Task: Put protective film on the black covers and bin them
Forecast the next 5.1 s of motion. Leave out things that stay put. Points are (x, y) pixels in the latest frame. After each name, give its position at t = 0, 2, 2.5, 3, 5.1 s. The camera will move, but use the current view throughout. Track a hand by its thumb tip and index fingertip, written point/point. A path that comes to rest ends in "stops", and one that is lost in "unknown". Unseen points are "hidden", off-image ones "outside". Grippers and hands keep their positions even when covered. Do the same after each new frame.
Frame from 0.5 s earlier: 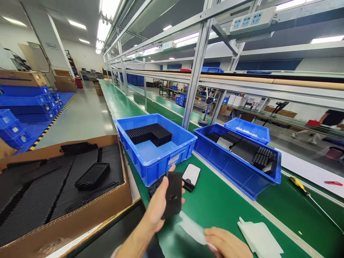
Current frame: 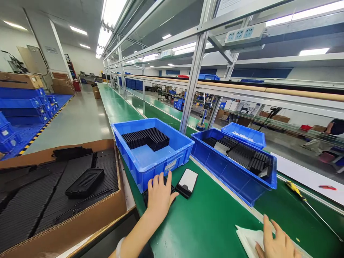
black plastic cover: (188, 181) (188, 181) (191, 181) (192, 219) (164, 185)
white protective film sheet: (188, 180) (188, 180) (192, 181) (194, 219) hidden
left hand: (175, 191)/(171, 172) (163, 193)/(163, 177) (196, 197)/(186, 172) (187, 201)/(193, 185) (170, 186)/(168, 168)

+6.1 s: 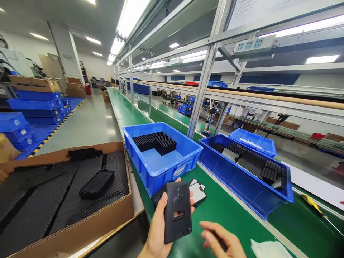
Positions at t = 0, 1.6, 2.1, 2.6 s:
black plastic cover: (178, 211) (124, 224) (145, 218) (156, 197)
left hand: (167, 192)/(176, 185) (89, 214)/(115, 191) (130, 204)/(146, 187) (161, 199)/(160, 178)

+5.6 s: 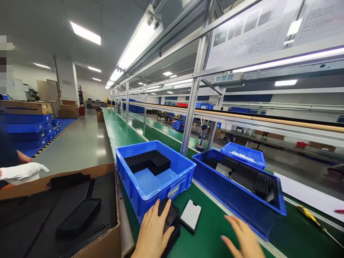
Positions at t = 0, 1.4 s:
black plastic cover: (167, 214) (161, 223)
black plastic cover: (191, 214) outside
right hand: (214, 233)/(215, 213) (187, 248)/(185, 256)

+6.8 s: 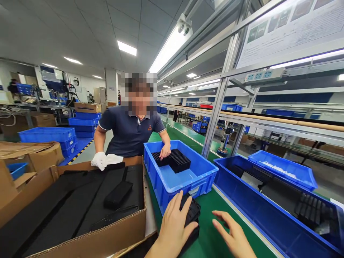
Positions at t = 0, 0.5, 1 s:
stack of black covers: (188, 219) (193, 230) (198, 241)

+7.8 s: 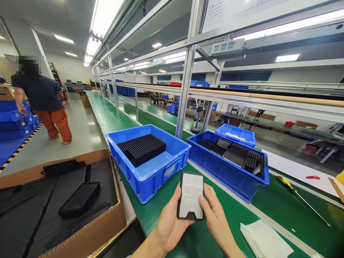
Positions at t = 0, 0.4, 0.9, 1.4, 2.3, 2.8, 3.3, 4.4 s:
stack of film-faced black covers: (191, 201) (186, 200) (189, 197) (191, 187) stops
black plastic cover: hidden (158, 216) (172, 196) (177, 187) (175, 192) (185, 237) (188, 249) (165, 201)
white protective film sheet: hidden (158, 214) (172, 196) (178, 186) (176, 191) (185, 237) (188, 249) (264, 240)
left hand: (181, 186)/(192, 182) (154, 208)/(165, 203) (170, 189)/(177, 190) (176, 179)/(182, 181) (174, 185)/(176, 181) (180, 219)/(192, 224) (183, 226)/(195, 232) (168, 204)/(168, 190)
right hand: (200, 196)/(197, 181) (200, 202)/(206, 190) (193, 190)/(192, 184) (193, 179)/(191, 176) (197, 175)/(197, 171) (190, 211)/(185, 210) (194, 220)/(191, 217) (267, 228)/(269, 221)

